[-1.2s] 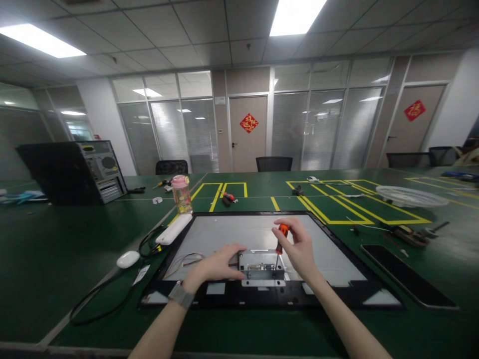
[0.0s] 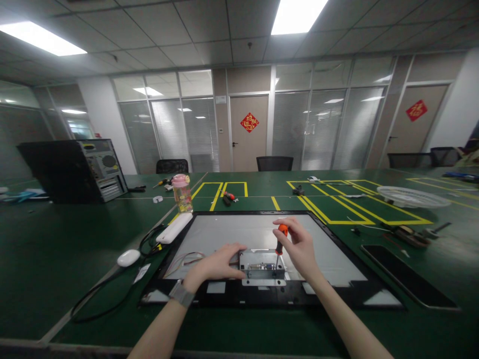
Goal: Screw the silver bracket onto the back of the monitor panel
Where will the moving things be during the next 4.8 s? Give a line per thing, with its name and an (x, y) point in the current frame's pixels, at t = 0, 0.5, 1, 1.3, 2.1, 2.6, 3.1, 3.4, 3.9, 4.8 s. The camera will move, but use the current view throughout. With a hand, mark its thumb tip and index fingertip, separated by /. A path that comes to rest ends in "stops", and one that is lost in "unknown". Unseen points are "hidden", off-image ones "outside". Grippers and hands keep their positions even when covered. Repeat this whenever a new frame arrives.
right hand: (276, 229)/(274, 224) (283, 224)/(278, 223) (284, 223)/(278, 219) (282, 224)/(277, 222) (282, 224)/(276, 224) (277, 227)/(271, 221) (282, 223)/(277, 219) (287, 222)/(278, 220) (286, 223)/(277, 220) (276, 230)/(275, 225)

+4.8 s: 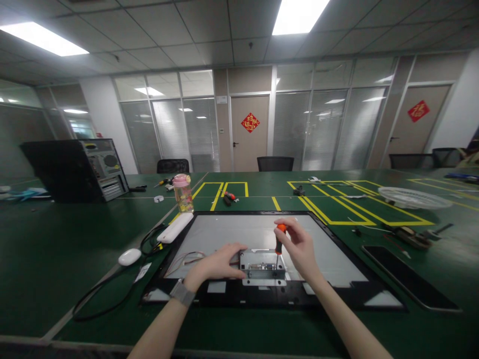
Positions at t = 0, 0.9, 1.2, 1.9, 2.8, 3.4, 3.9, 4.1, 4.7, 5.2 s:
right hand: (277, 230)/(275, 225) (283, 223)/(277, 222) (284, 223)/(279, 225) (286, 223)/(278, 222) (286, 223)/(278, 221) (286, 222)/(277, 222) (277, 230)/(273, 220) (274, 231)/(272, 221) (278, 229)/(274, 222) (280, 228)/(274, 222)

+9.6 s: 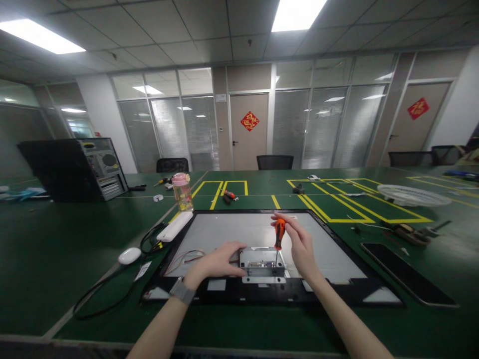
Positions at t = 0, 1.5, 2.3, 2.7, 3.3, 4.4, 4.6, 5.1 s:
orange and black screwdriver: (278, 241) (279, 242) (266, 241) (264, 243) stops
right hand: (284, 223)/(275, 217) (284, 221)/(275, 219) (269, 230)/(272, 218) (265, 235)/(267, 223) (269, 234)/(265, 231) (270, 232)/(263, 220) (268, 233)/(264, 223) (267, 234)/(264, 224)

